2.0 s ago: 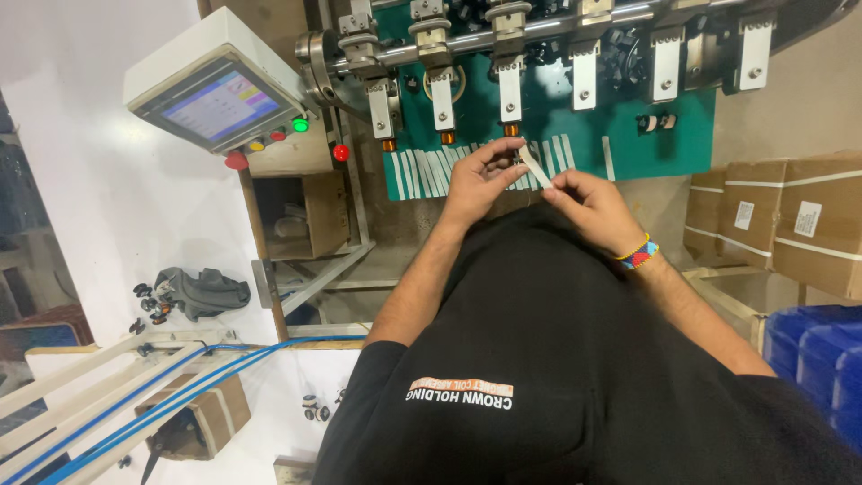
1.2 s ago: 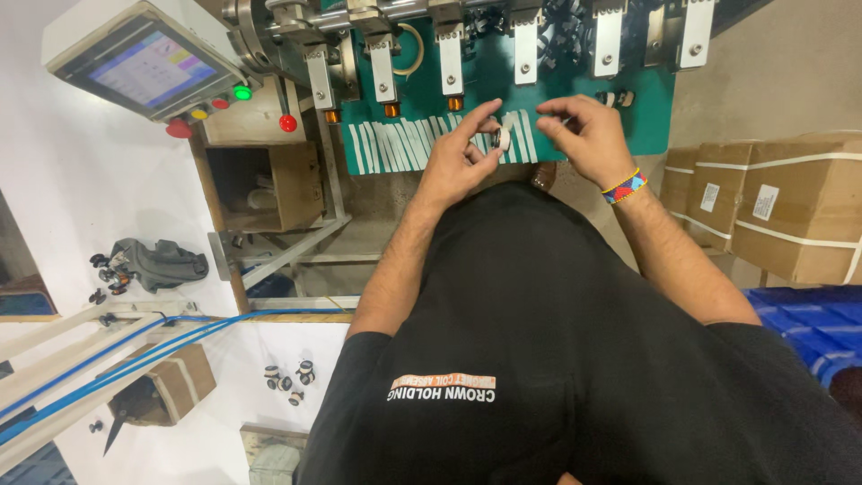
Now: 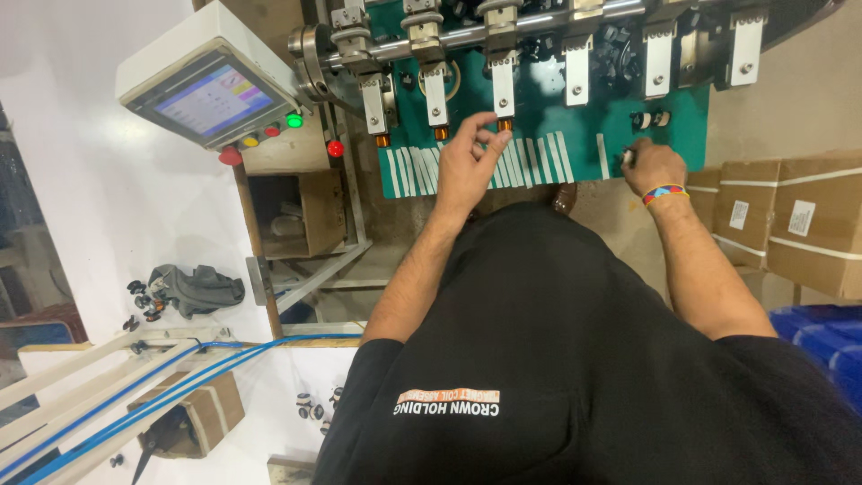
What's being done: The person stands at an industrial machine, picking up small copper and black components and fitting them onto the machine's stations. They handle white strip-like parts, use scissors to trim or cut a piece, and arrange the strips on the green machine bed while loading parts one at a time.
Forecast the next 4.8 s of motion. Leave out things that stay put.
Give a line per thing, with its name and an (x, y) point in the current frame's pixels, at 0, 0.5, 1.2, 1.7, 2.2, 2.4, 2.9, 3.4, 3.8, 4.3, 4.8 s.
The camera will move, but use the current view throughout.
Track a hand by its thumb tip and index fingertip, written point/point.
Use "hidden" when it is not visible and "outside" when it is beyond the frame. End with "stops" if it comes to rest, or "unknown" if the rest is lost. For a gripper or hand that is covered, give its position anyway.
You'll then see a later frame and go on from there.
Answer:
copper coil on black bobbin 1: (629, 158) (607, 142) (658, 139) stops
copper coil on black bobbin 2: (505, 125) (505, 125) (508, 153) (505, 145) (531, 158) (543, 163) (510, 183) (511, 174) (528, 180) (525, 181) (542, 177)
white tape strip 1: (626, 158) (602, 141) hidden hidden hidden hidden hidden hidden hidden hidden hidden
white tape strip 2: (564, 155) (564, 155) (564, 155) (564, 155) (564, 155) (564, 155) (564, 155) (530, 196) (539, 212) (521, 186) (536, 184)
left hand: (505, 140)/(492, 122) (473, 120)/(469, 114) (494, 176)/(487, 158) (507, 158)/(506, 129) (528, 173)/(524, 146) (533, 176)/(527, 153) (506, 197)/(495, 175) (513, 187)/(505, 160) (526, 198)/(533, 171) (507, 181)/(518, 166) (520, 175)/(539, 166)
right hand: (622, 158)/(632, 144) (594, 147)/(597, 133) (515, 145)/(510, 171) (535, 174)/(521, 194) (541, 185)/(543, 190) (532, 201)/(529, 212) (555, 139)/(554, 123) (536, 197)/(535, 180) (537, 191)/(540, 164) (543, 184)/(543, 180) (552, 173)/(554, 162)

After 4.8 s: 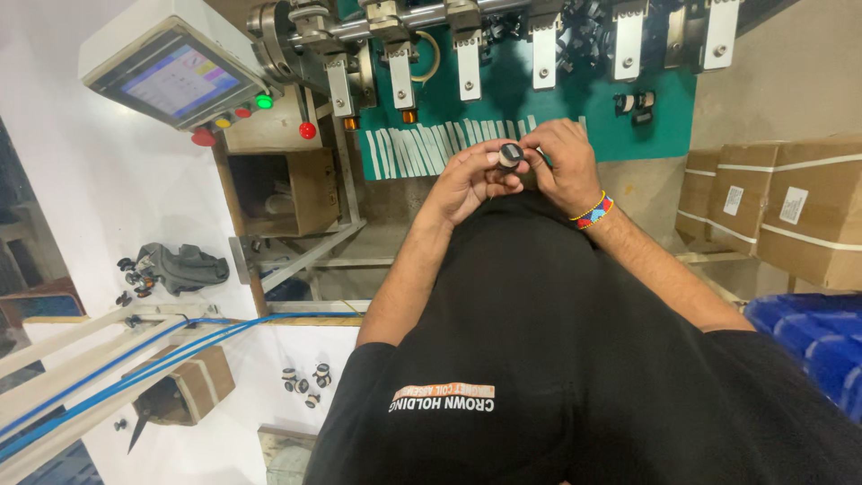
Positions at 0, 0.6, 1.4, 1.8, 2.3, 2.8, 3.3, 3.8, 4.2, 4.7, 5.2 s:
copper coil on black bobbin 2: (510, 156) (515, 156) (569, 119) (569, 104) stops
copper coil on black bobbin 3: (408, 116) (408, 116) (408, 116) (408, 116) (456, 168) (484, 126) (511, 137) (463, 147) (457, 163) (479, 158) (527, 138)
white tape strip 3: (583, 124) (583, 124) (583, 124) (583, 124) (583, 124) (583, 124) (583, 124) (583, 124) (583, 139) (551, 171) (534, 169)
left hand: (493, 153)/(514, 145) (515, 171)/(504, 111) (427, 83)/(435, 78) (399, 133)/(399, 139) (452, 188)/(450, 156) (489, 136)/(489, 107) (511, 151)/(508, 122) (463, 161)/(456, 137) (461, 177)/(456, 155) (486, 171)/(480, 145) (519, 166)/(524, 125)
right hand: (525, 152)/(528, 140) (524, 145)/(524, 139) (562, 125)/(568, 104) (456, 121)/(447, 117) (479, 145)/(485, 183) (523, 163)/(514, 179) (522, 166)/(526, 173) (574, 139)/(586, 108) (594, 117)/(580, 105) (563, 163)/(562, 157) (534, 153)/(535, 130)

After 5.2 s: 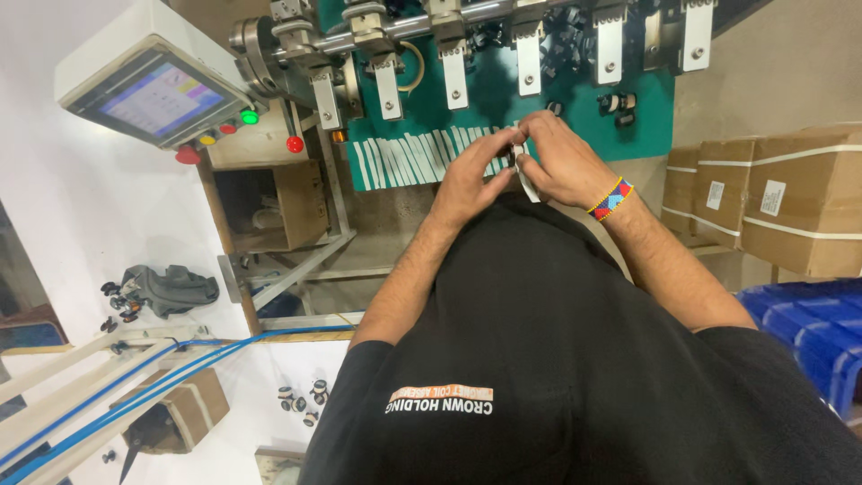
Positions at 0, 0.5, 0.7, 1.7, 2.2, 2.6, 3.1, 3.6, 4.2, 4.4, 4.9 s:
copper coil on black bobbin 3: (517, 145) (484, 148) (485, 157) (495, 163) (528, 162) (579, 117) (573, 107) stops
copper coil on black bobbin 4: (338, 135) (338, 135) (338, 135) (338, 135) (338, 135) (338, 135) (338, 135) (365, 175) (435, 132) (462, 144) (504, 148)
white tape strip 3: (525, 175) (496, 162) (483, 164) (502, 164) (523, 164) (575, 117) hidden hidden hidden hidden hidden
left hand: (509, 172)/(512, 132) (483, 159)/(485, 135) (469, 159)/(482, 146) (498, 177)/(492, 131) (510, 170)/(499, 150) (351, 102)/(335, 84) (353, 139)/(359, 133) (371, 184)/(361, 162) (450, 147)/(444, 116) (463, 159)/(469, 132) (500, 161)/(497, 135)
right hand: (523, 159)/(523, 137) (510, 185)/(512, 185) (504, 156)/(506, 153) (507, 152)/(510, 147) (531, 164)/(530, 154) (577, 115)/(586, 103) (382, 152)/(378, 135) (385, 164)/(390, 189) (471, 166)/(464, 179) (496, 163)/(491, 171) (498, 190)/(495, 199)

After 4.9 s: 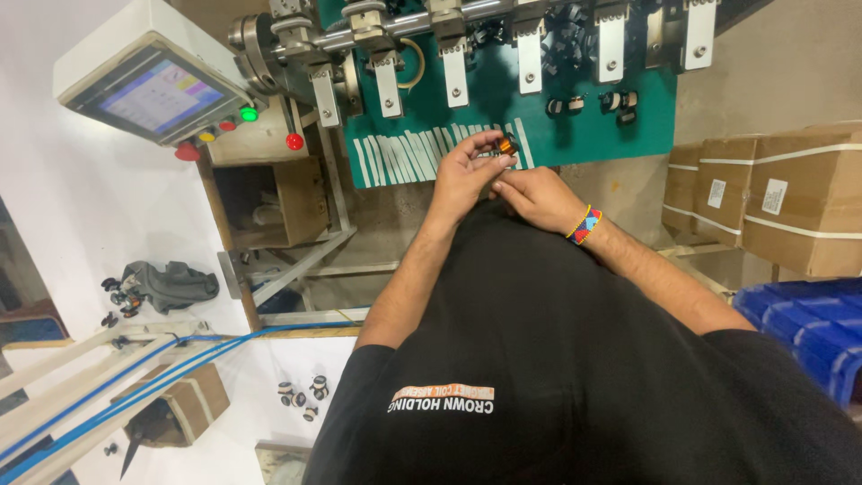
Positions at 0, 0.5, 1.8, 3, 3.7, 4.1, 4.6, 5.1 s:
copper coil on black bobbin 4: (505, 145) (443, 173) (496, 145) (559, 163) (596, 124) stops
white tape strip 4: (524, 141) (523, 143) (509, 160) (562, 168) hidden hidden hidden hidden
left hand: (502, 159)/(498, 133) (447, 184)/(438, 160) (497, 159)/(498, 132) (554, 176)/(544, 137) (500, 95)/(487, 44) (452, 27)/(461, 13) (466, 45)/(471, 37) (509, 81)/(501, 55)
right hand: (499, 188)/(496, 197) (514, 123)/(514, 104) (518, 187)/(521, 189) (570, 184)/(562, 153) (578, 161)/(588, 145) (576, 231)/(579, 230) (573, 234)/(574, 233) (575, 227)/(573, 227)

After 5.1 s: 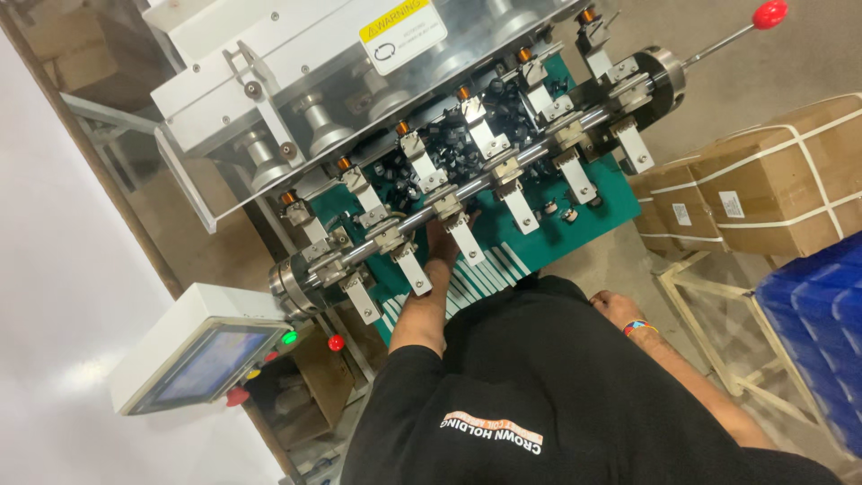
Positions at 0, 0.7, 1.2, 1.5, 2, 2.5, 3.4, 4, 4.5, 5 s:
handful of black plastic bobbins: hidden (463, 219) (461, 264) (500, 271) (532, 261) (573, 261) (580, 255) (573, 263) (578, 263) (552, 273)
empty black bobbin 1: hidden hidden hidden hidden hidden (613, 239) (621, 214) (623, 182) (634, 179) (634, 179)
empty black bobbin 2: hidden hidden hidden hidden hidden hidden hidden hidden (607, 235) (575, 207)
left hand: (482, 209)/(465, 192) (473, 208)/(466, 190) (454, 224)/(476, 228) (488, 239)/(513, 246) (530, 225)/(543, 231) (572, 230)/(584, 228) (575, 222)/(587, 227) (568, 231)/(581, 232) (555, 222)/(590, 235) (558, 254)/(554, 236)
right hand: (591, 297)/(588, 297) (589, 296)/(588, 295) (577, 285)/(577, 282) (522, 257)/(522, 245) (556, 242)/(549, 224) (597, 240)/(580, 226) (598, 227)/(595, 208) (611, 182)/(597, 183) (588, 243)/(570, 231) (563, 208)/(553, 205)

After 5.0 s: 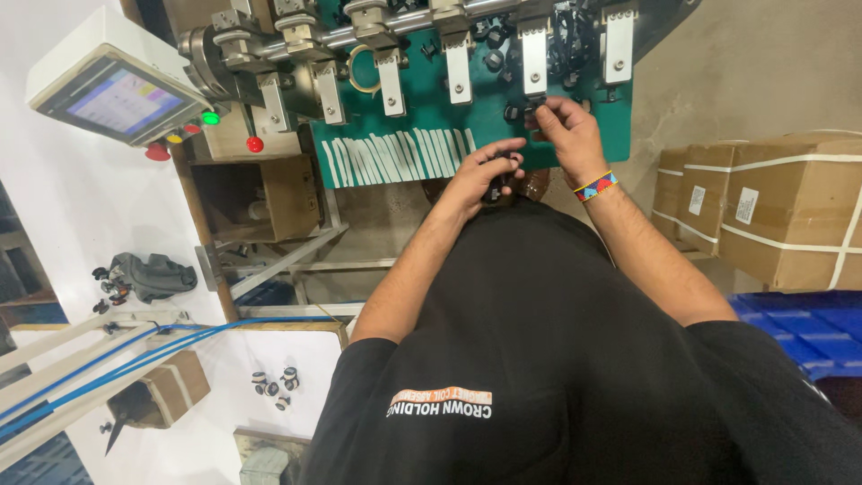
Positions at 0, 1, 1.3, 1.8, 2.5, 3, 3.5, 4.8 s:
handful of black plastic bobbins: (500, 179) (458, 150) (451, 153) (434, 190) (413, 159) (402, 188) (389, 186) (364, 191)
empty black bobbin 3: hidden (467, 145) (463, 142) (479, 111) stops
empty black bobbin 4: hidden hidden hidden hidden (437, 143) (436, 125) (430, 130) (446, 122)
empty black bobbin 5: hidden hidden hidden hidden hidden (407, 177) (394, 178) (390, 131)
left hand: (512, 161)/(522, 142) (479, 156)/(474, 133) (473, 158)/(463, 119) (432, 155)/(447, 161) (426, 161)/(424, 136) (400, 168)/(412, 163) (386, 164)/(398, 168) (365, 169)/(380, 169)
right hand: (543, 113)/(538, 107) (494, 146)/(478, 149) (485, 142)/(480, 142) (491, 119)/(495, 113) (436, 154)/(439, 147) (437, 131)/(435, 129) (442, 128)/(435, 137) (389, 140)/(391, 136)

